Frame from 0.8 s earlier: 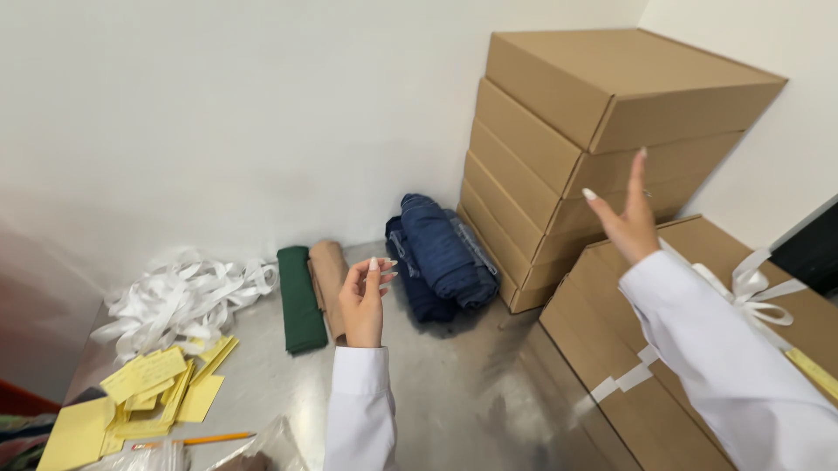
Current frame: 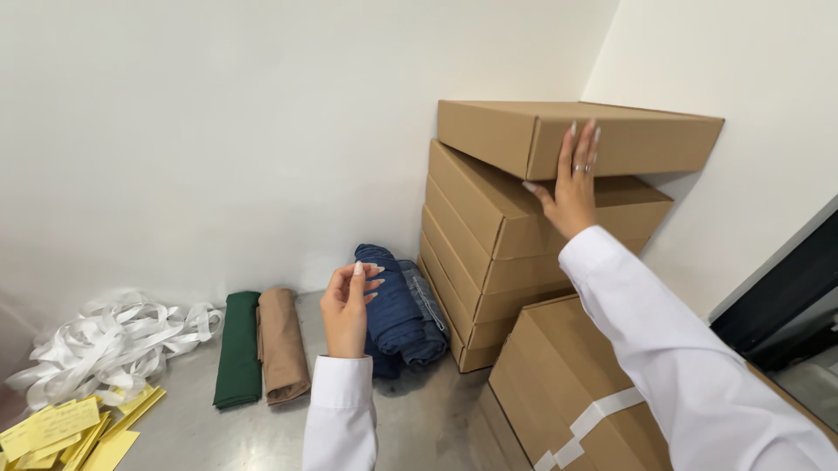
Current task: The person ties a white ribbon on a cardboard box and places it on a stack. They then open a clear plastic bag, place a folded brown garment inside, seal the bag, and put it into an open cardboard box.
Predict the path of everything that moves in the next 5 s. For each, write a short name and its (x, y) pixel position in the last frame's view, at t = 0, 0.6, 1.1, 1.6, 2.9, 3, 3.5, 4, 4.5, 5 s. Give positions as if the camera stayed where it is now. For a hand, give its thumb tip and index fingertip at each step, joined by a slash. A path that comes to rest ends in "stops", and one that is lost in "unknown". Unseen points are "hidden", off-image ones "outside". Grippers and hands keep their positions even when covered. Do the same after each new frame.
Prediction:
flat cardboard box with hinged lid: (576, 135) (579, 169) (383, 363) (392, 423) (418, 452) (414, 455) (393, 397) (377, 376) stops
left hand: (360, 267)/(369, 267) (353, 297)/(375, 294) outside outside outside outside (245, 369)/(231, 373) (295, 338)/(298, 332) outside outside
right hand: (530, 185)/(569, 127) (502, 260)/(473, 248) outside outside outside (419, 469)/outside (461, 361)/(448, 361) (517, 366)/(511, 357) (440, 450)/(431, 443) outside

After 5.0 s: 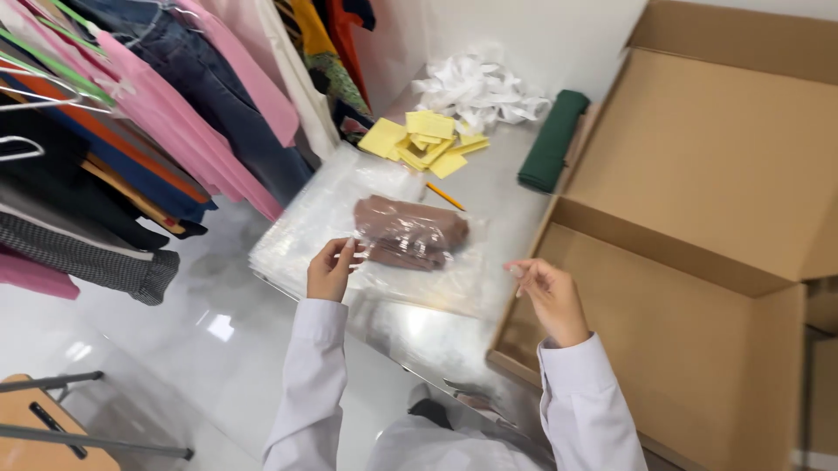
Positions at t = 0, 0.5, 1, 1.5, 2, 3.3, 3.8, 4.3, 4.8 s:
flat cardboard box with hinged lid: (681, 249) (681, 249) (681, 249) (681, 249) (681, 249) (673, 231) (698, 232) (713, 315) (748, 375)
folded brown garment in clear plastic bag: (411, 238) (411, 238) (407, 231) (517, 262) (640, 290) (630, 291) (630, 291) (630, 291) hidden
left hand: (354, 241)/(359, 243) (344, 208)/(329, 211) (352, 195)/(348, 201) (451, 200)/(445, 205) (568, 226)/(560, 228) (583, 155)/(560, 160) (567, 190)/(559, 189) (590, 204)/(579, 158) (563, 319)/(559, 279)
right hand: (518, 267)/(520, 289) (472, 223)/(496, 240) (476, 228)/(478, 232) (626, 272)/(626, 269) (745, 312)/(752, 317) (773, 296)/(769, 291) (816, 297)/outside outside outside

